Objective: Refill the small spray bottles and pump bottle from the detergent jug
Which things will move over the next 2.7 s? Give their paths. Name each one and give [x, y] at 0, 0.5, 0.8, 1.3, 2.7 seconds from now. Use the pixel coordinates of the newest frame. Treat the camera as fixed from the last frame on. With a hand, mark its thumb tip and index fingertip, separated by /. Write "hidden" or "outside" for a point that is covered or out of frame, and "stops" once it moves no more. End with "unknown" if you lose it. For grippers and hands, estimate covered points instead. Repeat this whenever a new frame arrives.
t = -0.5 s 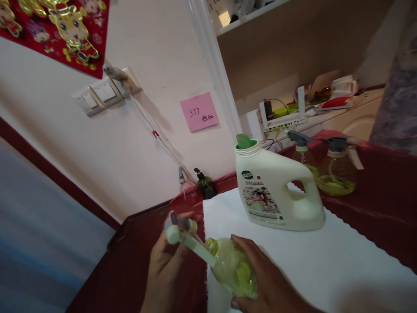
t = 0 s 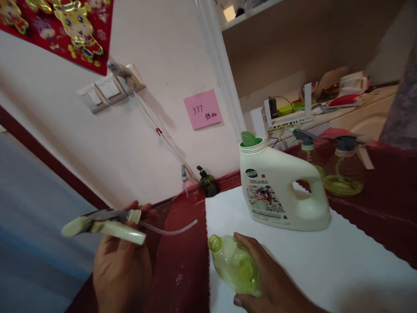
clear yellow-green spray bottle body: [235, 264] [235, 265] [235, 265] [237, 265] [236, 247]
grey and pale green trigger spray head with tube: [108, 223] [180, 210] [190, 217] [196, 223] [196, 231]
left hand: [136, 216]/[133, 206] [182, 217]/[181, 214] [188, 224]/[187, 226] [191, 231]/[188, 234] [240, 264]/[224, 216]
right hand: [246, 302]/[235, 237] [246, 302]/[235, 237] [246, 300]/[235, 237] [247, 297]/[238, 236] [240, 285]/[238, 217]

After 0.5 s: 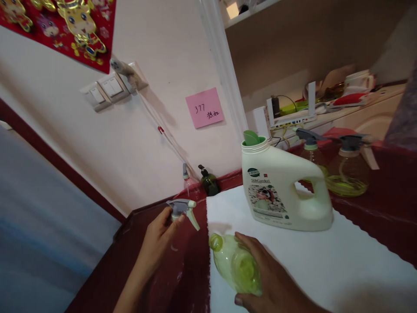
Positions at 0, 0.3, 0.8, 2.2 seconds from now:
clear yellow-green spray bottle body: [236, 263] [236, 264] [238, 263] [237, 246]
grey and pale green trigger spray head with tube: [181, 208] [191, 215] [197, 221] [197, 229]
left hand: [184, 215]/[182, 213] [189, 222]/[188, 224] [192, 229]/[189, 232] [241, 262]/[225, 215]
right hand: [246, 300]/[236, 236] [247, 299]/[236, 236] [248, 295]/[238, 235] [241, 283]/[239, 217]

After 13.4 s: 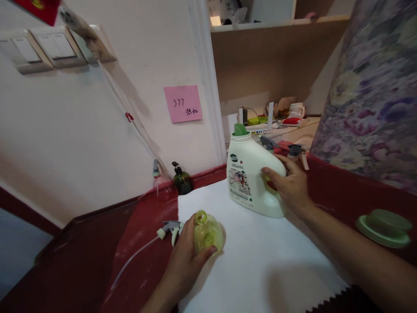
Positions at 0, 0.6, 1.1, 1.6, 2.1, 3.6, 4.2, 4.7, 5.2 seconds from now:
clear yellow-green spray bottle body: [208, 234] [217, 242] [242, 263] [241, 253] [242, 253] [241, 242] stops
grey and pale green trigger spray head with tube: [171, 228] [171, 228] [171, 228] [176, 231] [170, 227] [214, 219] [215, 226] [213, 224] [211, 222]
left hand: [211, 245]/[199, 215] [230, 259]/[211, 222] [255, 294]/[236, 234] [188, 238]/[194, 221] [169, 226]/[169, 225] [239, 214]/[230, 201] [238, 223]/[231, 210] [239, 220]/[232, 208] [239, 220]/[230, 206]
right hand: [262, 167]/[270, 156] [243, 248]/[237, 204] [247, 299]/[225, 234] [244, 279]/[229, 228] [244, 283]/[229, 227] [239, 269]/[229, 220] stops

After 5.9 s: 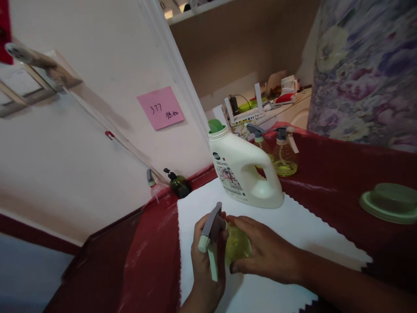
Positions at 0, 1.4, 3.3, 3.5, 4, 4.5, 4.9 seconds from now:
clear yellow-green spray bottle body: [237, 245] [227, 265] [223, 250] [224, 248] [222, 263] [226, 260] [227, 260]
grey and pale green trigger spray head with tube: [211, 228] [219, 231] [226, 230] [223, 229] [221, 224] stops
left hand: [223, 227]/[217, 213] [226, 237]/[218, 223] [234, 252]/[221, 230] [233, 248]/[222, 230] [226, 244]/[220, 222] [226, 240]/[224, 218] [224, 239]/[226, 217]
right hand: [233, 274]/[220, 220] [223, 229]/[210, 212] [225, 241]/[216, 214] [223, 235]/[216, 215] [221, 235]/[231, 216] [222, 235]/[230, 216] [234, 214]/[210, 218]

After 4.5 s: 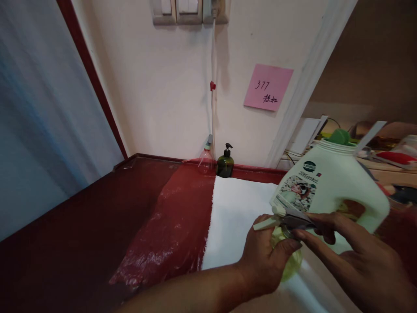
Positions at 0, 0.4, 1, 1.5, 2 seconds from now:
clear yellow-green spray bottle body: [289, 255] [290, 256] [290, 257] [285, 247] [285, 248]
grey and pale green trigger spray head with tube: [293, 221] [295, 221] [288, 211] [294, 230] [292, 218]
left hand: [304, 240]/[303, 220] [302, 238]/[307, 221] [297, 238]/[297, 231] [305, 259]/[292, 226] [307, 257]/[291, 229]
right hand: [304, 233]/[307, 223] [334, 227]/[303, 211] [333, 231]/[288, 222] [314, 227]/[291, 229] [291, 223]/[278, 208]

